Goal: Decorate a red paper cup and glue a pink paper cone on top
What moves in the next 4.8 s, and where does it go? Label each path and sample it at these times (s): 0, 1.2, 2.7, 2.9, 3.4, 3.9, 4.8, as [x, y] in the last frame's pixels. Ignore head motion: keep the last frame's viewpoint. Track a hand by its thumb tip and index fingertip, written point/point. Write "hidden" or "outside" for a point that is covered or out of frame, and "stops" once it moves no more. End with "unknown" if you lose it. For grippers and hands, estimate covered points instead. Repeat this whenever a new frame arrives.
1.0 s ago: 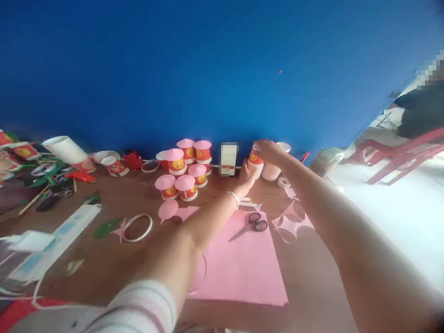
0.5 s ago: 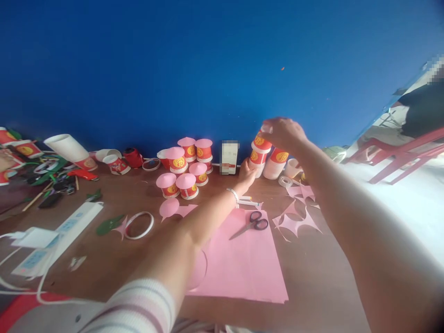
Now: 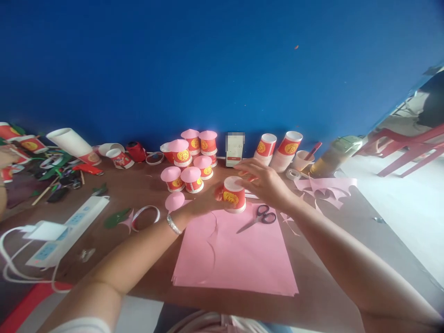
red paper cup with gold emblem: [234, 194] [230, 216] [230, 216] [230, 216] [221, 205] [221, 203] [223, 196]
white marker with yellow end: hidden [243, 189] [247, 194] [249, 191] [251, 194] [257, 209] [243, 202]
yellow marker cap: hidden [223, 184] [217, 193] hidden hidden hidden hidden
dark-handled scissors: [258, 218] [258, 218] [258, 218] [258, 218] [258, 218] [256, 213] [253, 208]
left hand: [237, 200]/[236, 187] [221, 194]/[220, 193] [217, 194]/[221, 193] [216, 198]/[222, 193] [225, 209]/[228, 203] [221, 204]/[225, 199] [221, 198]/[231, 194]
right hand: [240, 179]/[233, 171] [247, 191]/[245, 191] [244, 199]/[237, 197] [245, 197]/[241, 196] [246, 200]/[243, 200] [260, 212]/[251, 214] [237, 209]/[227, 205]

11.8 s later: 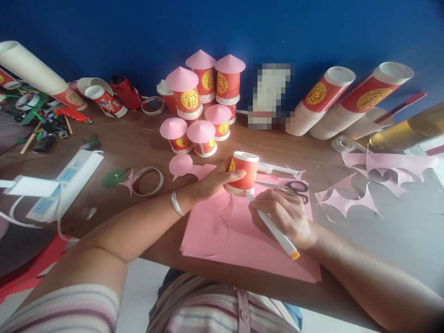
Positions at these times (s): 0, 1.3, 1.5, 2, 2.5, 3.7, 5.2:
left hand: [251, 171]/[246, 174] [248, 169]/[249, 165] [248, 169]/[250, 164] [252, 174]/[246, 174] [252, 173]/[248, 172] [249, 173]/[248, 168] [250, 175]/[252, 170]

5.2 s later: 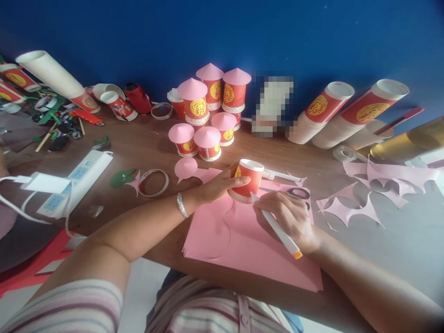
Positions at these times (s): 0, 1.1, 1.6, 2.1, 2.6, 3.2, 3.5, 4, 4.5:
white marker with yellow end: [277, 228] [276, 228] [277, 228] [276, 227] [275, 231] [274, 232] [277, 240] [271, 241] [279, 236]
left hand: [254, 180]/[255, 175] [250, 175]/[247, 177] [249, 174]/[246, 177] [249, 172]/[246, 176] [249, 172]/[245, 175] [251, 173]/[242, 179] [248, 172]/[249, 172] [250, 174]/[248, 174] [253, 175]/[253, 177]
right hand: [260, 202]/[256, 209] [263, 203]/[256, 211] [263, 202]/[259, 211] [265, 201]/[260, 212] [263, 204]/[258, 215] [259, 206]/[256, 217] [257, 215]/[253, 222] [254, 219]/[249, 228] [260, 211]/[255, 220]

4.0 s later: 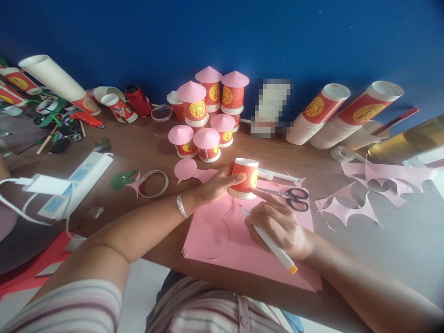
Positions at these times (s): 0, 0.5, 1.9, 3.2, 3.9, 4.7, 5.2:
white marker with yellow end: [269, 240] [277, 236] [272, 230] [272, 230] [275, 235] [270, 233] [266, 230]
left hand: [249, 174]/[247, 175] [252, 176]/[252, 177] [252, 177]/[253, 178] [252, 178]/[255, 176] [252, 178]/[254, 178] [253, 179]/[255, 181] [256, 181]/[253, 181]
right hand: [253, 219]/[248, 228] [259, 212]/[254, 220] [259, 207]/[254, 216] [257, 206]/[253, 215] [259, 208]/[255, 219] [257, 210]/[252, 218] [254, 210]/[249, 216]

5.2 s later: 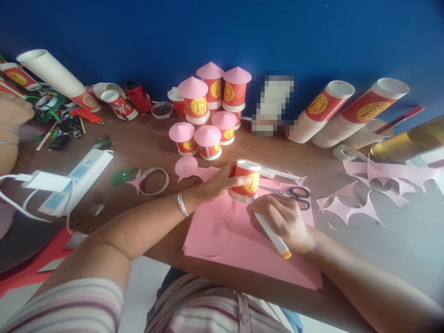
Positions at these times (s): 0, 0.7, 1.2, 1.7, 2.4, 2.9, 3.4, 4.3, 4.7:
white marker with yellow end: [268, 228] [272, 228] [272, 228] [274, 225] [273, 227] [273, 227] [275, 225] [271, 229] [274, 240]
right hand: [255, 208]/[250, 214] [259, 205]/[255, 214] [258, 204]/[254, 213] [261, 201]/[256, 209] [261, 204]/[255, 210] [260, 204]/[254, 211] [264, 202]/[258, 211] [261, 206]/[255, 216] [258, 214]/[253, 224]

